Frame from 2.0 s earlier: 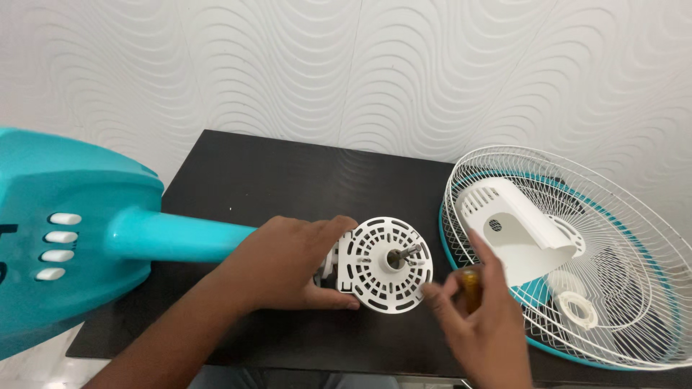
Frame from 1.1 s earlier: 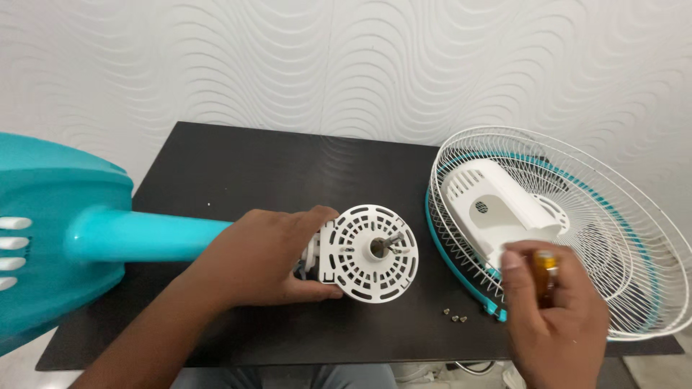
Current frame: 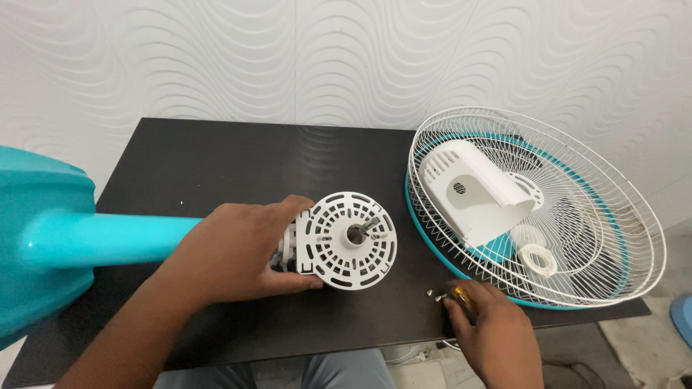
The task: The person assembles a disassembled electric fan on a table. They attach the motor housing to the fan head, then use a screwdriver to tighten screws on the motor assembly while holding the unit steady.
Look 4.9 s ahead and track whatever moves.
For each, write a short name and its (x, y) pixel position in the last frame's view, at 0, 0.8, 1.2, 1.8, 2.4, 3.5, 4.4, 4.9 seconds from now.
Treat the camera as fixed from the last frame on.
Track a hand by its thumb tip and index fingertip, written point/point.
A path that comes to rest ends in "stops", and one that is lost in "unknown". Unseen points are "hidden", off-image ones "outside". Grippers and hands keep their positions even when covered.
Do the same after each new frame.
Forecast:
yellow-handled screwdriver: (463, 297) (460, 307) (484, 303) (386, 281) (381, 285) (398, 281) (378, 273) (388, 280)
right hand: (447, 304)/(457, 283) (438, 308)/(450, 298) (453, 295)/(463, 288) (361, 276)/(363, 255) (365, 288)/(362, 259) (362, 278)/(367, 262) (357, 275)/(361, 253) (362, 278)/(357, 249)

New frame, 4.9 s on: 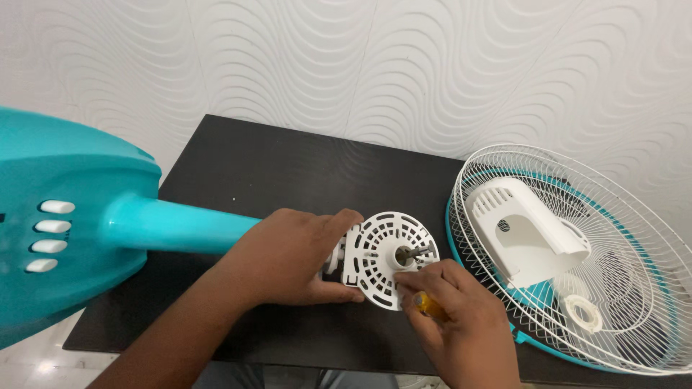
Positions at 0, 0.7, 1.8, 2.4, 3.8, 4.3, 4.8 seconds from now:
yellow-handled screwdriver: (429, 306) (421, 300) (431, 306) (503, 266) (440, 273) (433, 270) (443, 276)
right hand: (402, 300)/(400, 271) (394, 296)/(402, 275) (401, 294)/(401, 276) (500, 262)/(483, 226) (436, 279)/(448, 246) (419, 276)/(449, 238) (416, 264)/(457, 248)

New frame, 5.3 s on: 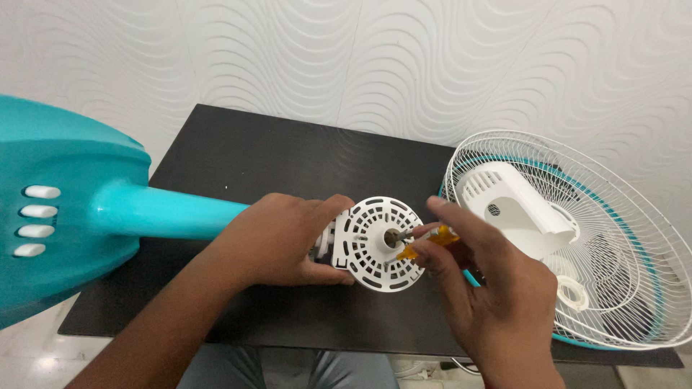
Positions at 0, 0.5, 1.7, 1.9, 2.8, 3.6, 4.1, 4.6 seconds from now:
teal fan body with white motor cover: (184, 215) (186, 216) (187, 233) stops
yellow-handled screwdriver: (424, 244) (422, 246) (435, 269) (438, 269) (436, 275) (431, 275) stops
small metal screw: (385, 265) (386, 267) (381, 272) (382, 277) stops
left hand: (347, 286)/(348, 210) (337, 286)/(343, 199) (343, 288)/(348, 241) (344, 288)/(342, 247) (343, 292)/(344, 241) stops
right hand: (418, 251)/(439, 210) (421, 255)/(440, 217) (436, 274)/(479, 227) (437, 275)/(466, 231) (428, 273)/(463, 238) (414, 276)/(452, 244) (417, 276)/(454, 237) (414, 276)/(450, 237)

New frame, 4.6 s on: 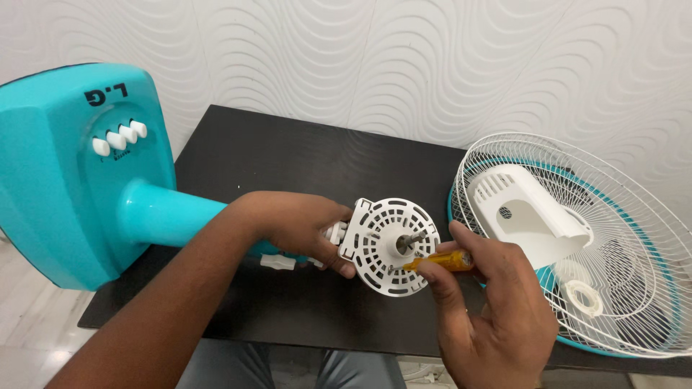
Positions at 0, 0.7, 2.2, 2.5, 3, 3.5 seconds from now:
yellow-handled screwdriver: (437, 261) (427, 274) (432, 263) (433, 262) (426, 268) (442, 271)
right hand: (420, 267)/(456, 229) (396, 272)/(418, 235) (432, 266)/(443, 223) (436, 267)/(443, 225) (417, 273)/(435, 247) (421, 258)/(462, 260)

